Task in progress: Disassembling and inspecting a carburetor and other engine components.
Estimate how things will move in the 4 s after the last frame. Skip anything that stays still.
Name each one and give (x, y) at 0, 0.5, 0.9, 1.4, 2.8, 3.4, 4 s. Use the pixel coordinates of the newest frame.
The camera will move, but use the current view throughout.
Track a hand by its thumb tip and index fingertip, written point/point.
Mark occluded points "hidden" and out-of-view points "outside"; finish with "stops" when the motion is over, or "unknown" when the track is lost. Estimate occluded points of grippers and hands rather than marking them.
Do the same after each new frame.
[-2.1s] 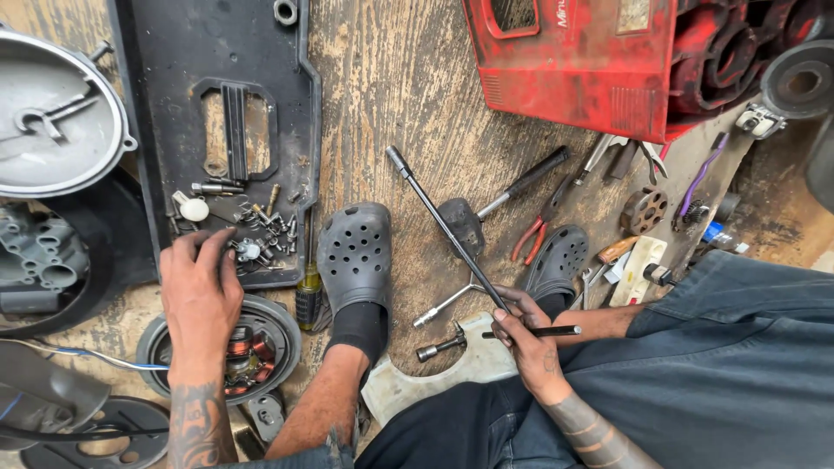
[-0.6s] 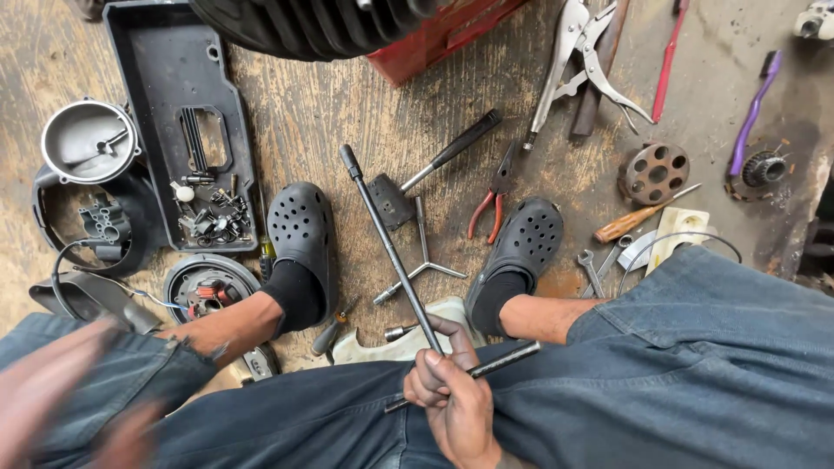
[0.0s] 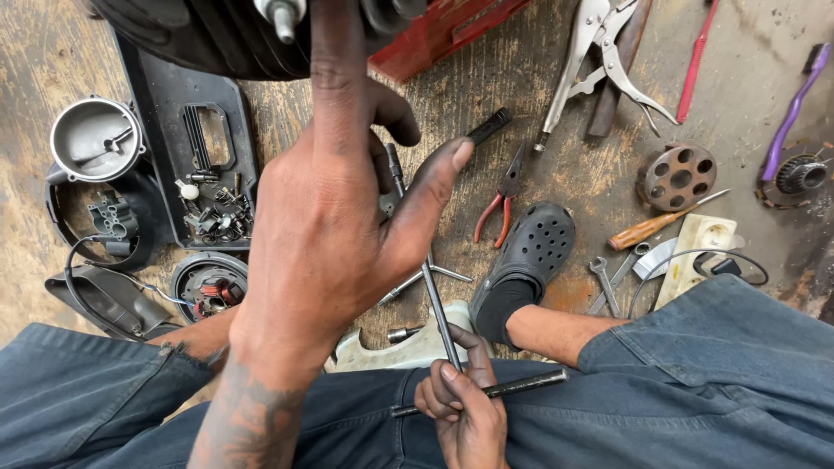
black T-handle socket wrench: (427, 276) (428, 267) (435, 271) (433, 271) (437, 277) (436, 271) (445, 283)
left hand: (453, 155)/(325, 1) (460, 171)/(386, 47) (534, 70)/outside (512, 82)/outside (443, 120)/(403, 88) (461, 123)/(422, 99) (472, 114)/(436, 96)
right hand: (449, 368)/(441, 329) (451, 368)/(444, 322) (457, 375)/(448, 325) (454, 380)/(445, 330) (459, 357)/(449, 314) (459, 354)/(449, 313) (464, 351)/(454, 310)

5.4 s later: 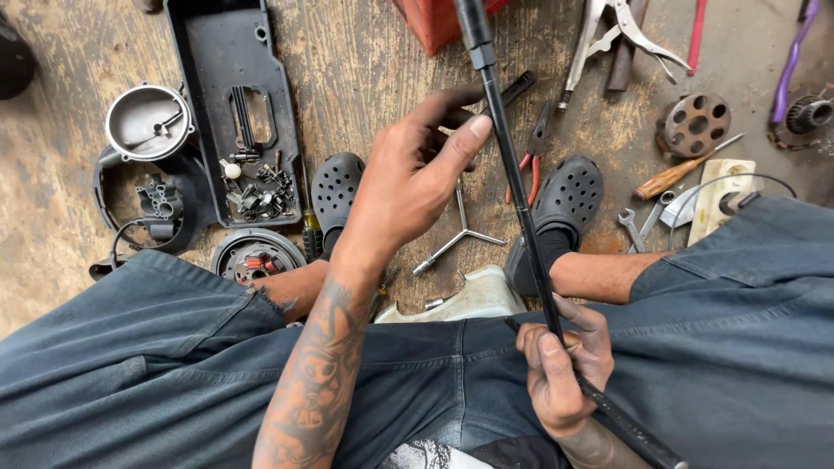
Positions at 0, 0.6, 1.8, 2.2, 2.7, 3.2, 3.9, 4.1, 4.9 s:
black T-handle socket wrench: (516, 189) (504, 181) (504, 165) (510, 159) (510, 162) (519, 150) (533, 174) (527, 166) (501, 142)
left hand: (481, 125)/(483, 97) (478, 106)/(489, 71) (475, 76)/(481, 52) (485, 80)/(481, 58) (492, 104)/(497, 51) (495, 112)/(512, 70) (518, 131)/(540, 87) (506, 115)/(517, 71) (496, 99)/(484, 56)
right hand: (549, 341)/(557, 300) (521, 322)/(540, 287) (518, 291)/(534, 255) (547, 295)/(530, 258) (517, 296)/(540, 268) (614, 357)/(754, 354) (571, 335)/(555, 267) (606, 351)/(566, 278) (560, 291)/(536, 251)

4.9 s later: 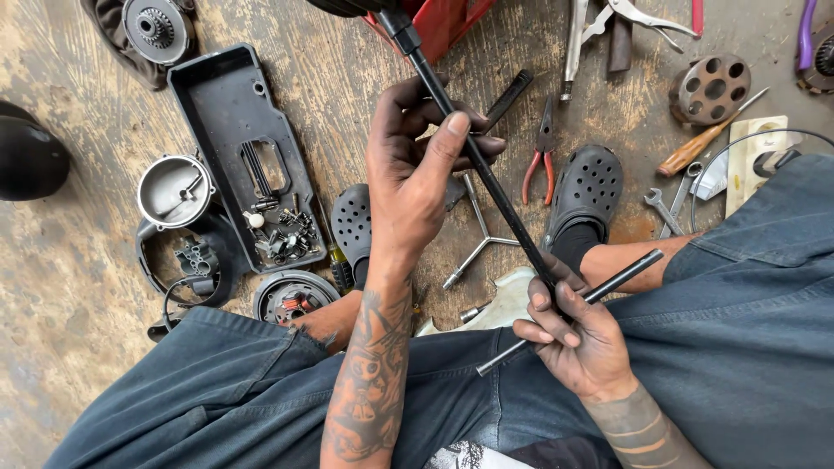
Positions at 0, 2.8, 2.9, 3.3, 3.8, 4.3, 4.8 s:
black T-handle socket wrench: (477, 159) (395, 228) (385, 197) (424, 120) (425, 115) stops
right hand: (567, 289)/(537, 252) (448, 270)/(419, 236) (421, 214)/(415, 210) (474, 176)/(466, 148) (318, 213)/(309, 178) (352, 82)/outside (341, 118)/outside

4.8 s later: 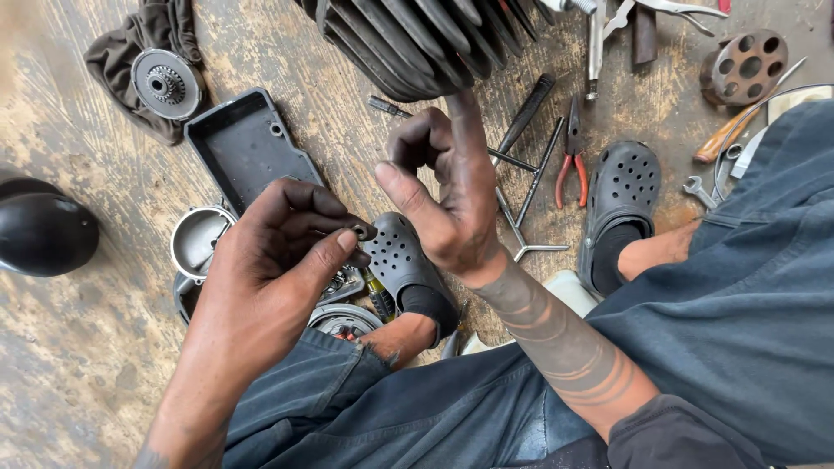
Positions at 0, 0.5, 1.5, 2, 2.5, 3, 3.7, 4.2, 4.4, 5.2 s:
small metal nut: (364, 232) (386, 224) hidden hidden hidden hidden hidden hidden hidden hidden
left hand: (349, 241)/(343, 219) (373, 240)/(364, 197) (355, 247)/(357, 205) (354, 267)/(348, 212) (354, 269)/(346, 213) (359, 272)/(348, 210) (358, 266)/(345, 203) (350, 273)/(336, 209) (360, 283)/(348, 213) (371, 298)/(364, 234)
right hand: (387, 170)/(434, 64) (388, 244)/(399, 213) (438, 50)/(468, 41) (411, 52)/(428, 66) (419, 31)/(436, 48) (400, 25)/(429, 51) (397, 40)/(423, 43) (408, 42)/(425, 52) (413, 39)/(424, 49) (451, 144)/(454, 124)

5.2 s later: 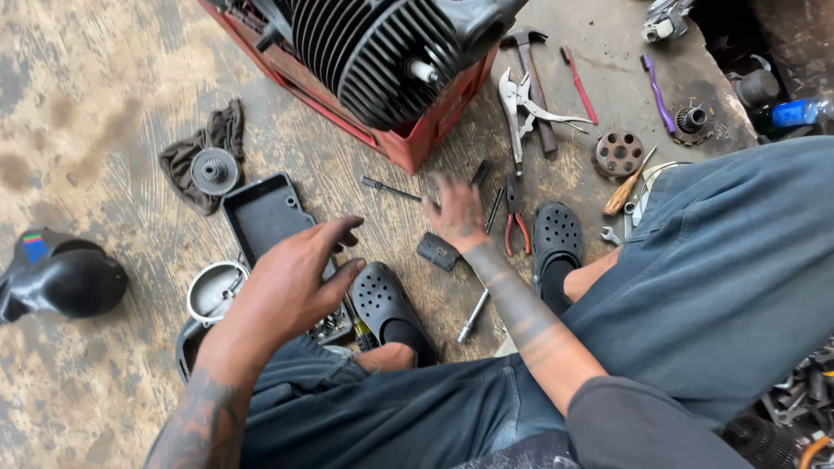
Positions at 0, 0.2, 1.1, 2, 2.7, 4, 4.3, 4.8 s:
black T-handle socket wrench: (420, 199) (437, 204) (511, 290) (502, 254) (503, 229) (505, 210) (508, 214) (502, 225)
left hand: (358, 272)/(356, 226) (365, 274)/(359, 235) (459, 195)/(464, 170) (436, 146)/(437, 121) (457, 176)/(479, 149) (492, 187)/(486, 175) (496, 175)/(494, 169) (499, 169)/(485, 183)
right hand: (429, 195)/(431, 181) (453, 227)/(454, 222) (601, 346)/(547, 282) (555, 316)/(545, 281) (542, 299)/(527, 262) (597, 262)/(606, 314) (590, 276)/(579, 297) (568, 310)/(614, 297)

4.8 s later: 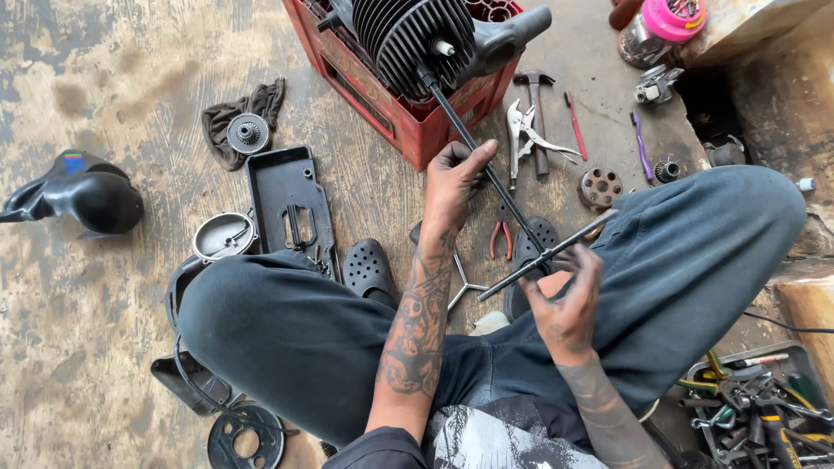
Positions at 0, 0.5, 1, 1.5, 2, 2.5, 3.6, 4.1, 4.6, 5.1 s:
black T-handle socket wrench: (483, 165) (484, 170) (481, 168) (479, 164) (483, 167) (486, 172) (473, 173) (467, 173) (464, 163) (458, 162)
left hand: (489, 147)/(475, 161) (488, 140)/(477, 161) (488, 151)/(474, 166) (488, 159)/(498, 149) (491, 152)/(496, 148) (495, 159)/(496, 152) (572, 294)/(576, 257) (572, 271)/(560, 256) (569, 263)/(556, 254) (581, 241)/(560, 243)
right hand: (524, 267)/(561, 256) (524, 262)/(547, 252) (515, 276)/(575, 241) (570, 255)/(558, 276) (548, 257)/(561, 220) (518, 273)/(540, 226) (524, 276)/(528, 225) (544, 268)/(545, 232) (552, 277)/(550, 242) (526, 273)/(520, 236)

